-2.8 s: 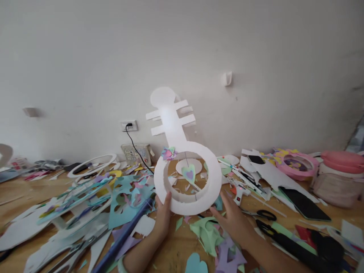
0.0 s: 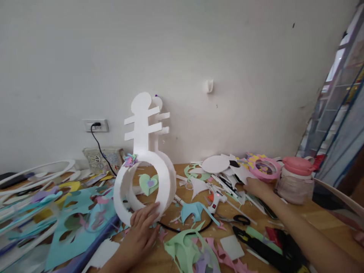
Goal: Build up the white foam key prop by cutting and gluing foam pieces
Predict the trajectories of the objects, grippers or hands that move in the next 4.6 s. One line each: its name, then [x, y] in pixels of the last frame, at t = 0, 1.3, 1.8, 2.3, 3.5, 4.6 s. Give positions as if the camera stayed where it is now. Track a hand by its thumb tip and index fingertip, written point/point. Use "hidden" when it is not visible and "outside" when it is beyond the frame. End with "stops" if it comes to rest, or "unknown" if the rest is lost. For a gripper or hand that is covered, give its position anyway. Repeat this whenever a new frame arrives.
ragged white foam sheet: [245, 174] outside outside outside outside outside
left hand: [152, 222]/[159, 214] [164, 234]/[161, 236] [174, 247]/[163, 258] [178, 254]/[169, 264] outside/[186, 267] outside

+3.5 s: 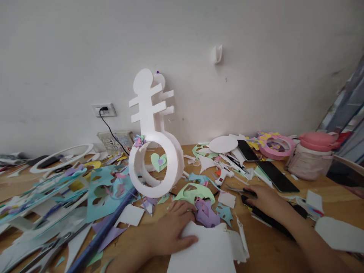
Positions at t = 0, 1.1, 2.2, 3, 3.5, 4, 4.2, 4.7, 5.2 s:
ragged white foam sheet: [205, 250] [208, 237] [206, 258] [207, 263] [207, 262] [207, 265] [206, 265] [206, 268] [204, 268]
white dual-tip marker: hidden hidden [249, 226] [236, 212] [234, 210] [235, 212] [234, 215] [240, 224] outside
left hand: [195, 238]/[196, 227] outside/[225, 241] [202, 244]/[206, 222] [202, 244]/[207, 223] [201, 243]/[206, 222] [202, 242]/[206, 223] stops
right hand: [249, 199]/[243, 190] [183, 176]/[185, 173] [218, 217]/[222, 219] [214, 212]/[221, 216] [214, 214]/[221, 217] [215, 217]/[221, 220] [217, 223]/[222, 223] [221, 233]/[224, 234] outside

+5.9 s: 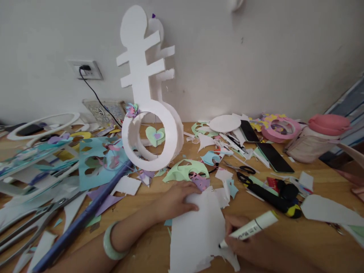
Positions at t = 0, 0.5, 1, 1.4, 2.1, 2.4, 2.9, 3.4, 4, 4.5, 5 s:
ragged white foam sheet: [198, 231] [198, 229] [195, 232] [194, 234] [194, 236] [195, 236] [192, 232] [188, 232] [196, 238] [202, 236] [202, 236]
white dual-tip marker: [249, 229] [221, 193] [214, 194] [213, 193] [214, 197] [215, 204] [215, 219] [214, 234] [220, 209] [228, 227] [216, 185]
left hand: [198, 211]/[203, 195] [179, 193]/[197, 187] [175, 198]/[195, 191] [180, 195]/[194, 190] [176, 196]/[194, 190] [177, 197]/[195, 189] [179, 197]/[195, 190] [181, 196]/[195, 190] [194, 199]/[199, 182] [204, 227]/[202, 219] [196, 204]/[194, 175]
right hand: [225, 240]/[233, 242] [202, 196]/[206, 195] [196, 193]/[199, 196] [197, 192]/[200, 196] [198, 199]/[202, 202] [198, 207]/[203, 208] [200, 231]/[205, 229] [200, 258]/[208, 257] [201, 196]/[204, 213] [201, 225]/[214, 237] [226, 170]/[218, 176]

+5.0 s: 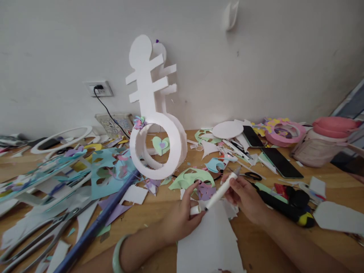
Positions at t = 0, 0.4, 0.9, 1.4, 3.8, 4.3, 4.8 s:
ragged white foam sheet: [208, 243] [208, 243] [208, 243] [208, 243] hidden [180, 218] hidden
white dual-tip marker: [221, 193] [215, 196] [214, 210] [218, 223] hidden hidden hidden
bunch of green and purple foam scraps: [195, 182] [195, 182] [195, 182] [195, 182] [195, 182] [192, 202] [191, 185]
left hand: [202, 213]/[199, 183] [198, 210]/[196, 181] [197, 218]/[202, 189] [209, 234]/[209, 215] unknown
right hand: [229, 177]/[222, 183] [221, 190]/[216, 190] [213, 214]/[209, 211] [205, 233]/[196, 218] unknown

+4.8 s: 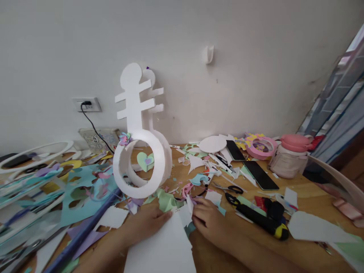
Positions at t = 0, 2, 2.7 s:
ragged white foam sheet: hidden [160, 255] [163, 245]
bunch of green and purple foam scraps: [175, 202] hidden [190, 153]

